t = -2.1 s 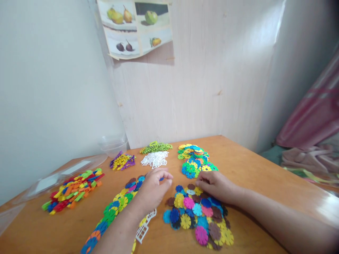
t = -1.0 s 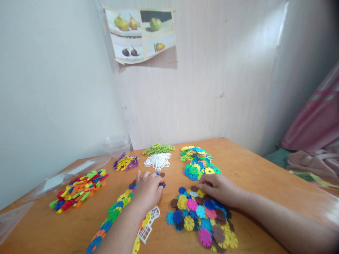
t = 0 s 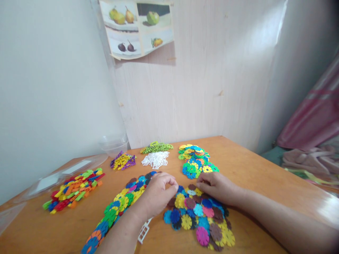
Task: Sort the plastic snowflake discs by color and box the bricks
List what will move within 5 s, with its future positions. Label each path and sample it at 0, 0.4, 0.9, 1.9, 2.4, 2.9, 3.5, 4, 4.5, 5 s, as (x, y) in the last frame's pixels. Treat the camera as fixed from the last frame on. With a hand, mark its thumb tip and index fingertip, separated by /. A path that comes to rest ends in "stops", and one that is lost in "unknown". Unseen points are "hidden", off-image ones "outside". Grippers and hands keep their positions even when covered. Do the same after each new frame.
dark blue snowflake disc: (161, 187) (161, 188) (161, 188) (190, 200) (190, 200) (190, 200) hidden hidden hidden hidden
light blue snowflake disc: hidden hidden hidden (155, 181) (156, 182) (176, 183) (188, 200) stops
left hand: (175, 186)/(176, 191) (158, 190)/(160, 187) (158, 191)/(159, 187) (151, 176)/(154, 176) (153, 186)/(155, 183) (173, 181)/(171, 185) (161, 181)/(163, 183) (156, 188)/(158, 187) stops

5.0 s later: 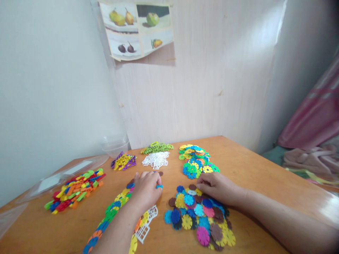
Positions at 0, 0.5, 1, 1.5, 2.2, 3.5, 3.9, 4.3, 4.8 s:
left hand: (157, 189)/(159, 186) (157, 188)/(159, 189) (160, 190)/(160, 189) (159, 190)/(159, 190) (157, 191)/(158, 189) (175, 184)/(175, 183) (146, 175)/(147, 174) (151, 183)/(154, 178) (150, 183)/(153, 184)
right hand: (201, 187)/(202, 190) (201, 186)/(202, 190) (194, 207)/(189, 196) (198, 204)/(190, 199) (197, 197)/(192, 192) (198, 181)/(196, 181) (197, 181)/(196, 183) stops

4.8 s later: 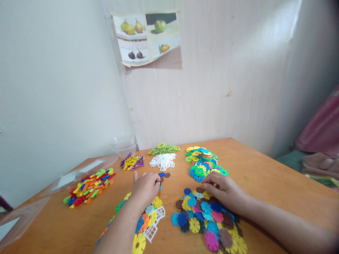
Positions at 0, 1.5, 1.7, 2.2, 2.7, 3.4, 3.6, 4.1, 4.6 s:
black snowflake disc: (159, 188) (179, 190) (180, 194) (180, 194) (180, 194) hidden hidden hidden hidden
black snowflake disc: hidden hidden hidden (158, 185) (166, 189) (178, 194) stops
left hand: (157, 183)/(160, 185) (170, 190)/(177, 191) (167, 187)/(173, 190) (157, 188)/(158, 184) (156, 178)/(157, 182) (169, 183)/(172, 186) (156, 178)/(159, 178) (160, 185)/(161, 183) (159, 178)/(161, 182)

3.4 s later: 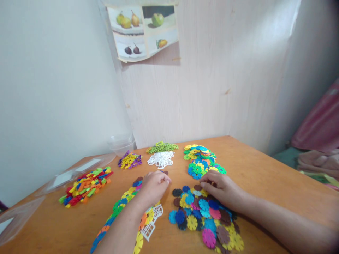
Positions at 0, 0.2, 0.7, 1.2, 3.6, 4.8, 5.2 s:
dark blue snowflake disc: (160, 173) (160, 173) (160, 173) (160, 173) hidden (186, 188) (186, 188)
left hand: (167, 182)/(170, 185) (154, 177)/(157, 177) (158, 183)/(159, 181) (157, 176)/(159, 180) unknown

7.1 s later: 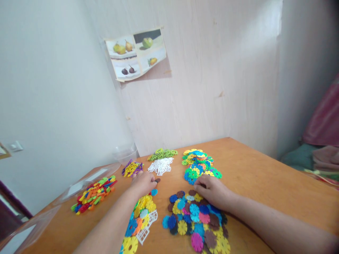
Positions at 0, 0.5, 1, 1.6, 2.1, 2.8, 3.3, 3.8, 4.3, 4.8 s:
black snowflake disc: (157, 181) (172, 185) (180, 194) (180, 194) (180, 194) hidden hidden hidden hidden hidden
brown snowflake disc: hidden hidden hidden hidden (165, 179) (182, 195) (182, 195) (182, 195) hidden hidden
left hand: (154, 184)/(153, 186) (169, 184)/(167, 187) (165, 183)/(165, 185) (158, 181)/(157, 181) (163, 177)/(161, 182) (157, 179)/(151, 187) (106, 188)/(109, 198) (118, 187)/(119, 198) (121, 188)/(120, 201) (122, 188)/(119, 202)
right hand: (197, 187)/(198, 193) (196, 187)/(197, 193) (196, 187)/(197, 192) (196, 187)/(198, 193) (197, 187)/(198, 193) (197, 185)/(200, 192) (199, 183)/(206, 191) (198, 185)/(202, 189) (162, 187)/(159, 184) (161, 188)/(157, 182)

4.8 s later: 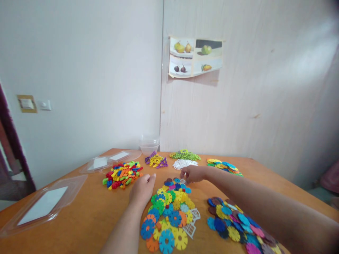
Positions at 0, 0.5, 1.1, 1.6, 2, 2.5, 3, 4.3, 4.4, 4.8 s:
small white lattice piece: (183, 181) (184, 183) (188, 172) (188, 172) (188, 173) (188, 173) hidden hidden hidden hidden
left hand: (155, 175)/(149, 187) (155, 175)/(149, 188) (155, 175)/(149, 187) (155, 176)/(149, 187) (155, 175)/(150, 188) (156, 176)/(149, 188) (155, 176)/(149, 187) (163, 177)/(157, 188) stops
right hand: (188, 186)/(182, 180) (187, 190)/(186, 182) (185, 162)/(185, 163) (192, 178)/(194, 177) (202, 222)/(199, 211) (199, 215)/(198, 206) unknown

